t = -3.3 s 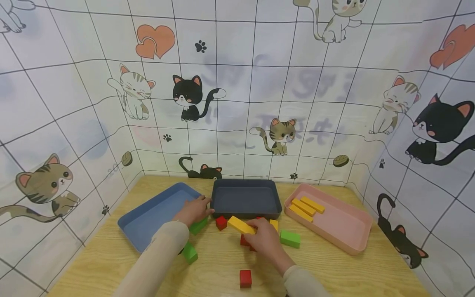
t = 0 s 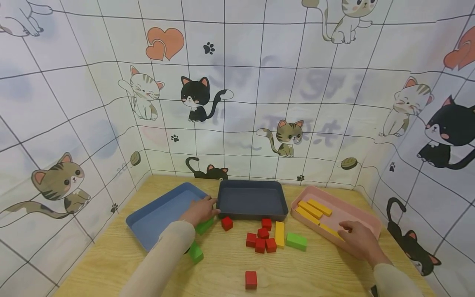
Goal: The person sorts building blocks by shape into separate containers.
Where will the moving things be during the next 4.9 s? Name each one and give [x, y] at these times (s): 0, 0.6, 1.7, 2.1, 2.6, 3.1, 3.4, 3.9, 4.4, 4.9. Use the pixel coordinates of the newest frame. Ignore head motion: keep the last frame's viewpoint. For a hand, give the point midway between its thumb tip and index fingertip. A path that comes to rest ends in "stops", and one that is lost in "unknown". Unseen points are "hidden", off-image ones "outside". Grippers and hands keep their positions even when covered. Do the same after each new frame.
green rectangular block: [297, 241] [297, 241] [297, 241] [297, 241] [309, 242] stops
right hand: [342, 227] [333, 221] [288, 219] [279, 227] [286, 228] [281, 235] [283, 239] [286, 242] [287, 237] [287, 233]

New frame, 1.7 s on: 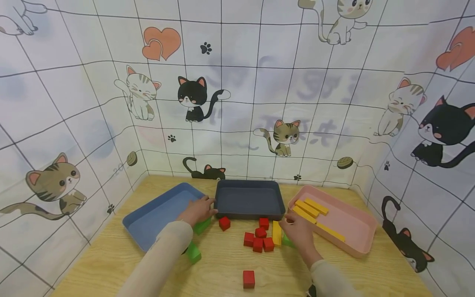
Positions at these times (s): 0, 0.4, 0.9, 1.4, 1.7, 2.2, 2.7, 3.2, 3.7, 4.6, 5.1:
long yellow block: [277, 233] [277, 233] [277, 227] [276, 228] [276, 230] [276, 232] [279, 231] [281, 228] [287, 222] [327, 213] [338, 215]
green rectangular block: [287, 240] [287, 240] [306, 240] stops
right hand: [285, 218] [276, 226] [283, 227] [279, 235] [280, 238] [283, 241] [284, 236] [284, 232] [292, 224] [334, 215] [344, 216]

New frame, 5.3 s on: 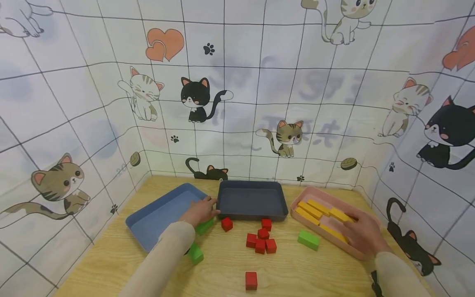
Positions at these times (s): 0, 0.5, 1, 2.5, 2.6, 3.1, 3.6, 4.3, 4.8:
long yellow block: [342, 216] [339, 226] stops
right hand: [345, 216] [343, 215] [329, 213] [310, 217] [309, 218] [307, 228] [312, 237] [313, 240] [307, 234]

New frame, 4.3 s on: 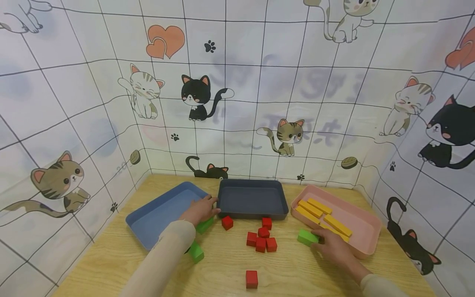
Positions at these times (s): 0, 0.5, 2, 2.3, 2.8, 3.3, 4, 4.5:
green rectangular block: [308, 238] [302, 234] [269, 198] [263, 197] [257, 206] stops
right hand: [313, 238] [307, 233] [275, 199] [269, 198] [262, 196] [261, 197] [254, 200] [248, 204]

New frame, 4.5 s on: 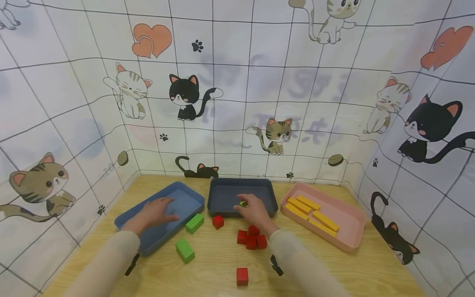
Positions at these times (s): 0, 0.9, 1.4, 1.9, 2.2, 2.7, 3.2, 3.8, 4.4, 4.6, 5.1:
green rectangular block: [185, 250] [185, 250] [185, 250] [184, 249] [185, 248] [189, 245] [208, 218] [247, 192] [257, 195] [258, 198] [260, 199]
left hand: [179, 209] [137, 215] [128, 221] stops
right hand: [238, 203] [208, 223] [192, 242] [189, 251] [190, 253] [195, 248] [215, 221] [253, 194] [264, 190] stops

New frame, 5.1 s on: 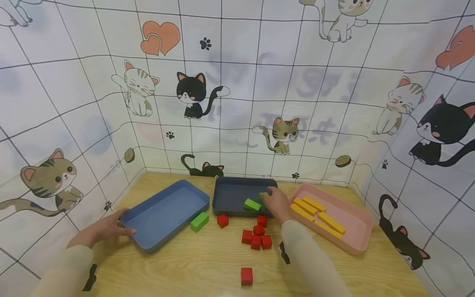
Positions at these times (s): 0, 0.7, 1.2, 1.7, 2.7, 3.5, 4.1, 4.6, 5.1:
green rectangular block: [199, 221] [199, 221] [199, 221] [199, 222] [193, 230] [196, 229] [212, 204] [236, 189] [259, 190]
right hand: [267, 191] [233, 197] [213, 208] [204, 214] [201, 224] [203, 227] [218, 203] [242, 187] [264, 189]

